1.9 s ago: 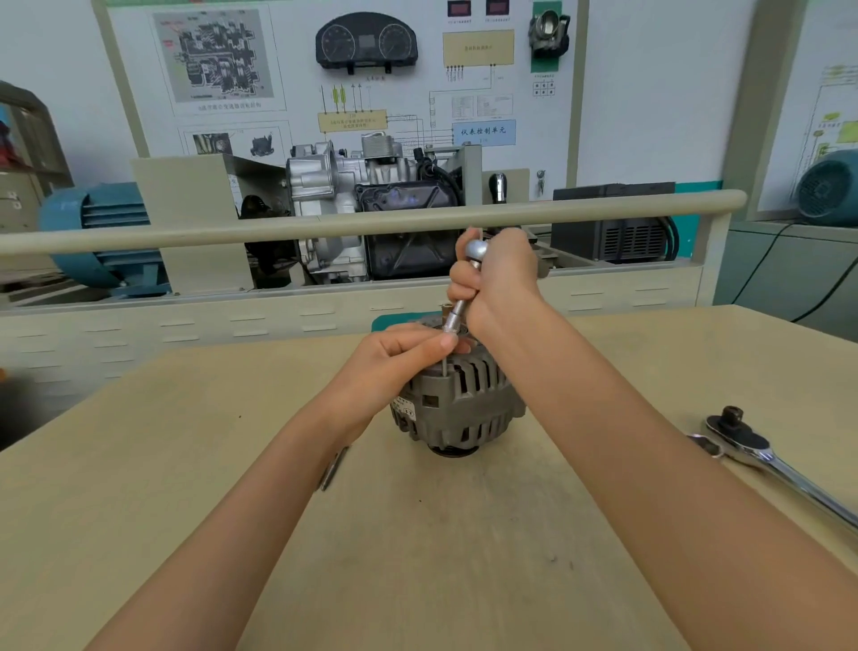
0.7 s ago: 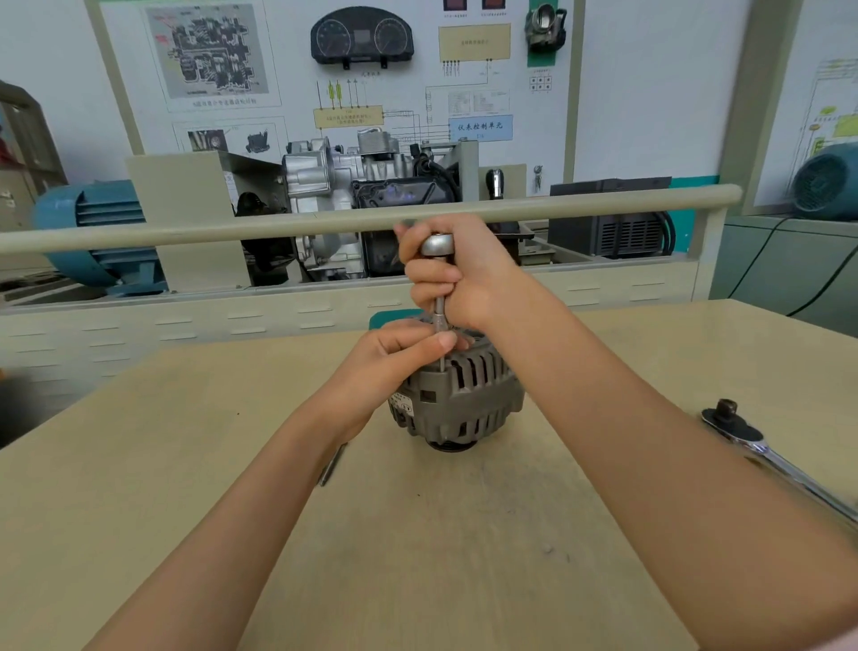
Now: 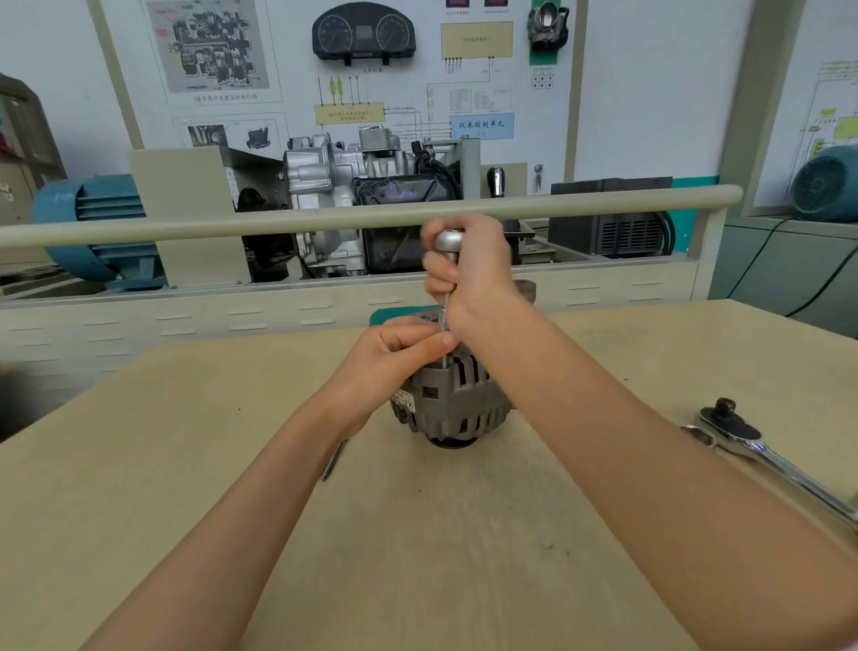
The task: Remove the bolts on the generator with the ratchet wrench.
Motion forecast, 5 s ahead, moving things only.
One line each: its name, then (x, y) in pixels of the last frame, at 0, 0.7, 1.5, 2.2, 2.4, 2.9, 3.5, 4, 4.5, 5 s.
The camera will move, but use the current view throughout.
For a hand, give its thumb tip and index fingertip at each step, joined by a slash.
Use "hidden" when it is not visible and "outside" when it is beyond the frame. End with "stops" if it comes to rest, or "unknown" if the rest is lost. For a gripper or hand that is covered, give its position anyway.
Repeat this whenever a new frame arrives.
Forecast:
small ratchet wrench with green handle: (449, 242) (444, 238) (511, 254) (495, 263) (503, 268) (532, 263) (625, 245) (622, 251) (602, 231) (514, 258)
grey metal generator: (453, 389) (453, 389) (453, 389) (453, 389) (453, 389) (453, 389) (453, 389) (465, 374) (463, 372) (471, 380)
long steel bolt: (444, 360) (444, 360) (445, 354) (296, 439) (313, 460) (324, 470) (332, 461) stops
left hand: (456, 334)/(476, 342) (462, 335)/(474, 349) (456, 340)/(472, 335) (318, 409)/(309, 424) (311, 439)/(312, 443) (369, 453)/(326, 449) (373, 352)/(338, 335) (477, 348)/(418, 301) (409, 356)/(393, 305) (415, 319)/(426, 276)
right hand: (444, 229)/(429, 224) (444, 233)/(435, 236) (511, 246)/(507, 255) (497, 262)/(491, 270) (503, 267)/(500, 273) (525, 261)/(530, 270) (617, 246)/(619, 250) (617, 251)/(613, 254) (594, 227)/(604, 235) (500, 239)/(494, 236)

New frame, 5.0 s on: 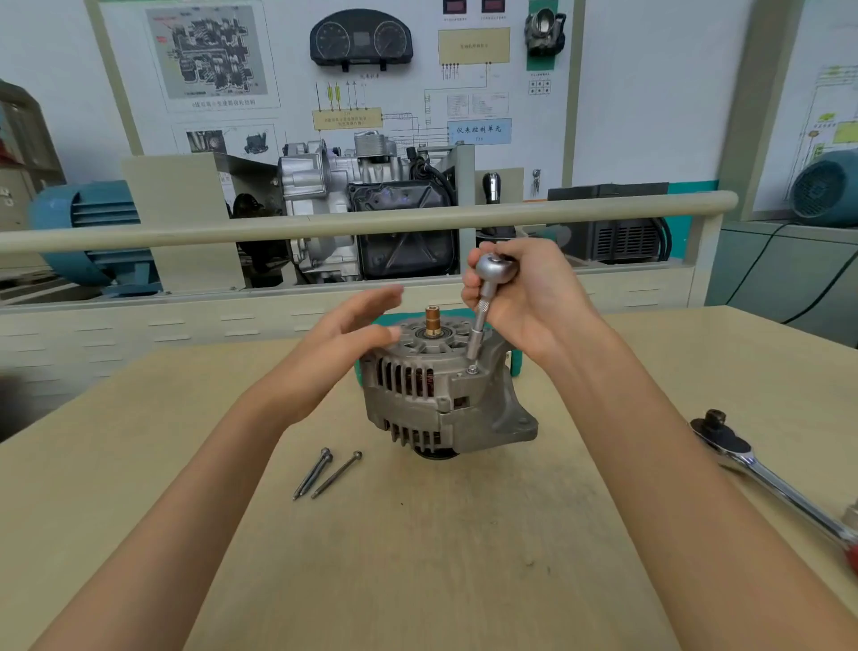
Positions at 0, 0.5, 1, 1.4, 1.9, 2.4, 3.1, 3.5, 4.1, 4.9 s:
small ratchet wrench with green handle: (496, 268) (487, 277) (480, 277) (473, 277) (483, 279) (474, 279) (488, 278) (479, 281) (474, 279) (492, 278)
left hand: (398, 329)/(410, 286) (454, 333)/(475, 324) (489, 345)/(496, 346) (490, 345)/(485, 345) (490, 343)/(485, 345) (485, 346)/(484, 348) (488, 340)/(481, 344) (486, 342)/(493, 335) (481, 343)/(488, 335) (487, 342)/(500, 327)
right hand: (482, 250)/(476, 247) (473, 263)/(467, 254) (466, 276)/(467, 261) (454, 275)/(459, 263) (448, 267)/(469, 261) (459, 271)/(449, 265) (506, 253)/(496, 246) (431, 261)/(417, 265) (488, 255)/(476, 243) (426, 259)/(405, 275)

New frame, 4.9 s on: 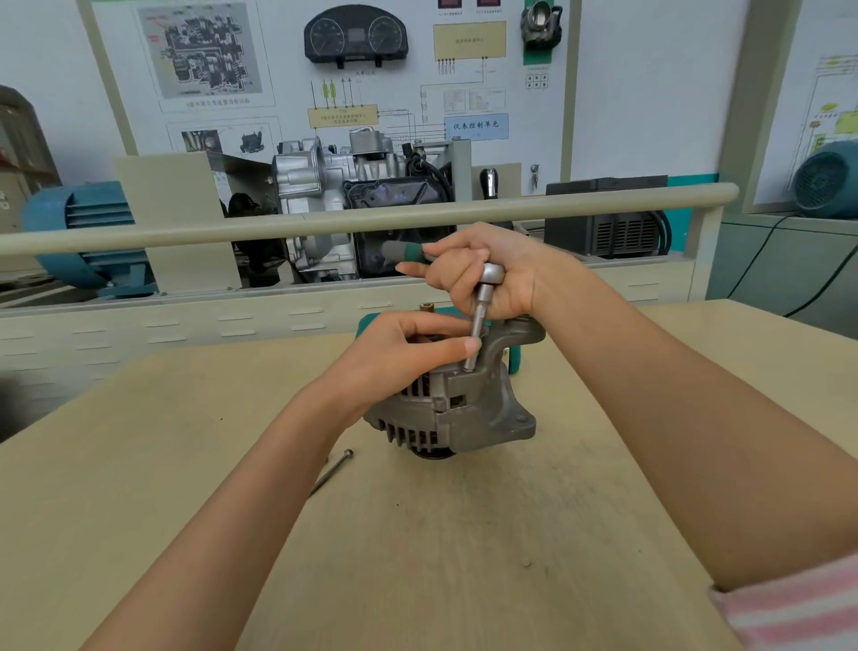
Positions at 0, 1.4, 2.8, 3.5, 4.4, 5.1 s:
small ratchet wrench with green handle: (487, 274) (464, 281) (453, 275) (458, 273) (437, 280) (454, 275)
left hand: (482, 339)/(495, 323) (473, 346)/(477, 336) (476, 340)/(477, 342) (483, 339)/(482, 334) (475, 346)/(477, 345) (487, 338)/(477, 343)
right hand: (419, 255)/(398, 271) (411, 243)/(380, 242) (424, 256)/(414, 253) (459, 259)/(456, 240) (427, 262)/(424, 251) (440, 262)/(434, 237)

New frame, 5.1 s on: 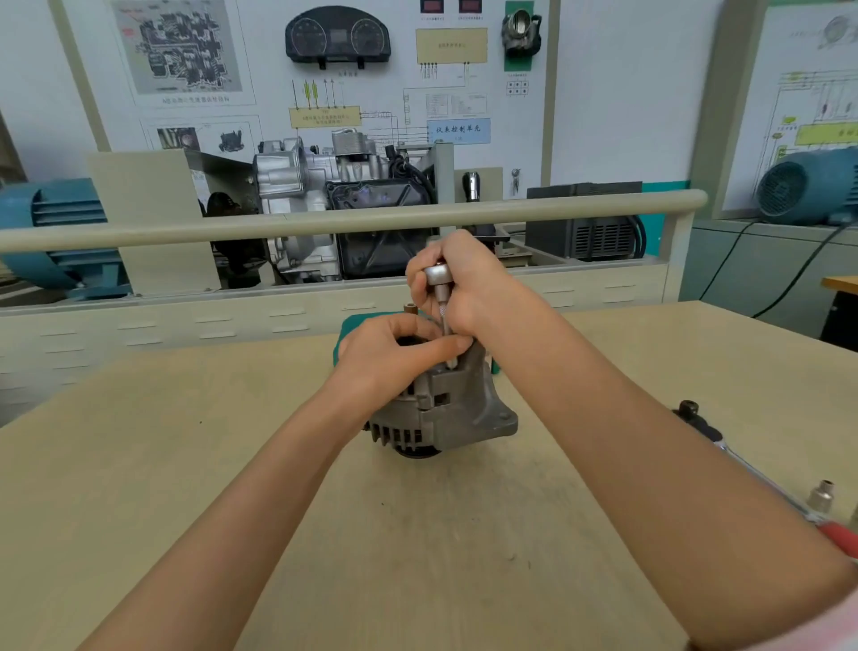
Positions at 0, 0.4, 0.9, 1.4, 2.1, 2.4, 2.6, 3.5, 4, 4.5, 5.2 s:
right hand: (423, 263)/(417, 238) (419, 249)/(410, 218) (384, 257)/(366, 258) (415, 262)/(407, 239) (413, 256)/(418, 246) (443, 246)/(439, 242) (444, 258)/(440, 245) (416, 253)/(415, 246) (415, 257)/(403, 228) (428, 259)/(424, 232) (470, 237)/(453, 239)

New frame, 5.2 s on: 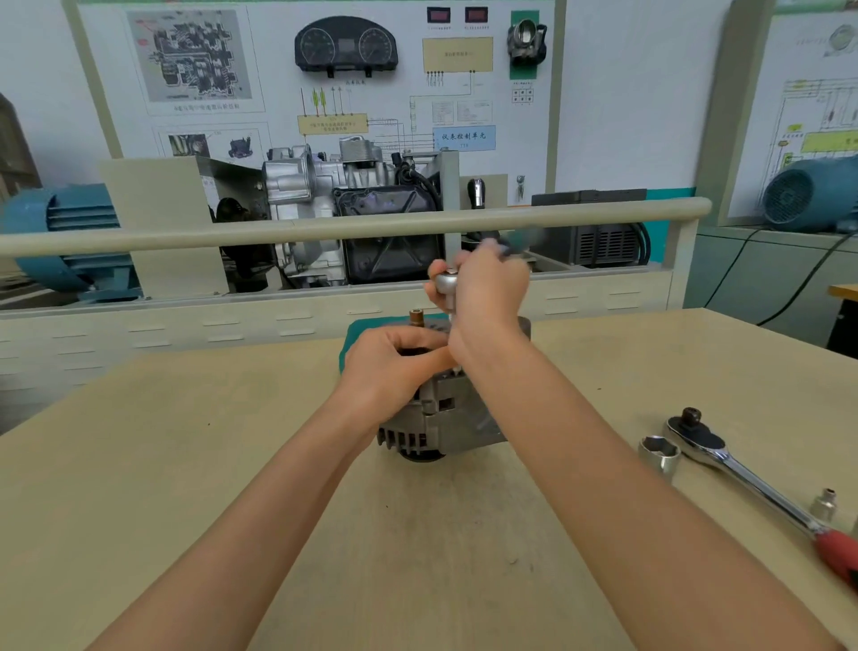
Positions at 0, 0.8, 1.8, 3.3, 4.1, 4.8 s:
right hand: (474, 245)/(458, 247) (438, 266)/(440, 255) (458, 268)/(447, 250) (407, 264)/(374, 278) (426, 259)/(409, 257) (462, 251)/(442, 250)

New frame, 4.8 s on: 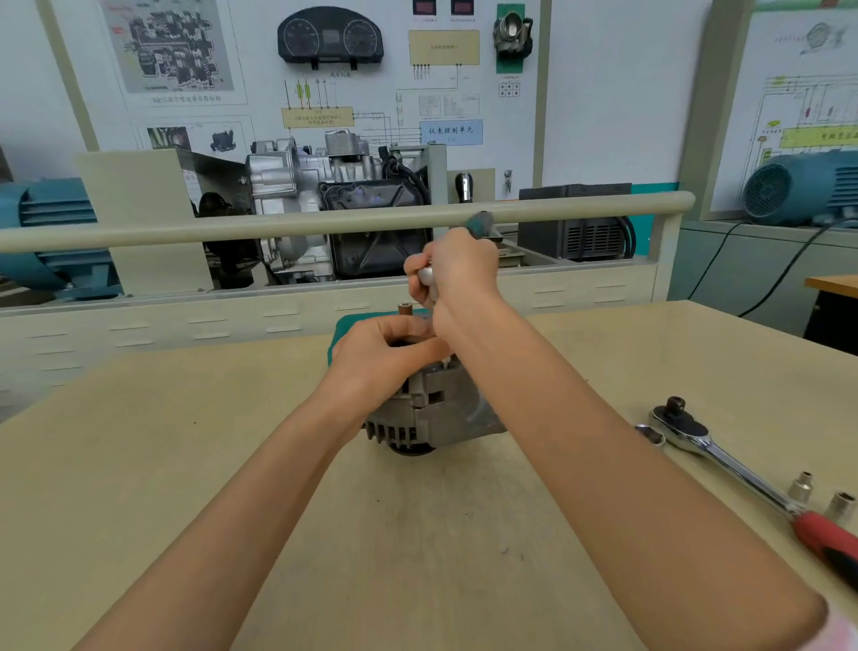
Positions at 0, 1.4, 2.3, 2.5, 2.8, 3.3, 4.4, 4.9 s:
right hand: (450, 244)/(431, 243) (421, 243)/(399, 229) (400, 246)/(371, 249) (420, 247)/(409, 223) (458, 246)/(445, 239) (401, 261)/(372, 254) (438, 266)/(431, 250) (464, 240)/(446, 242)

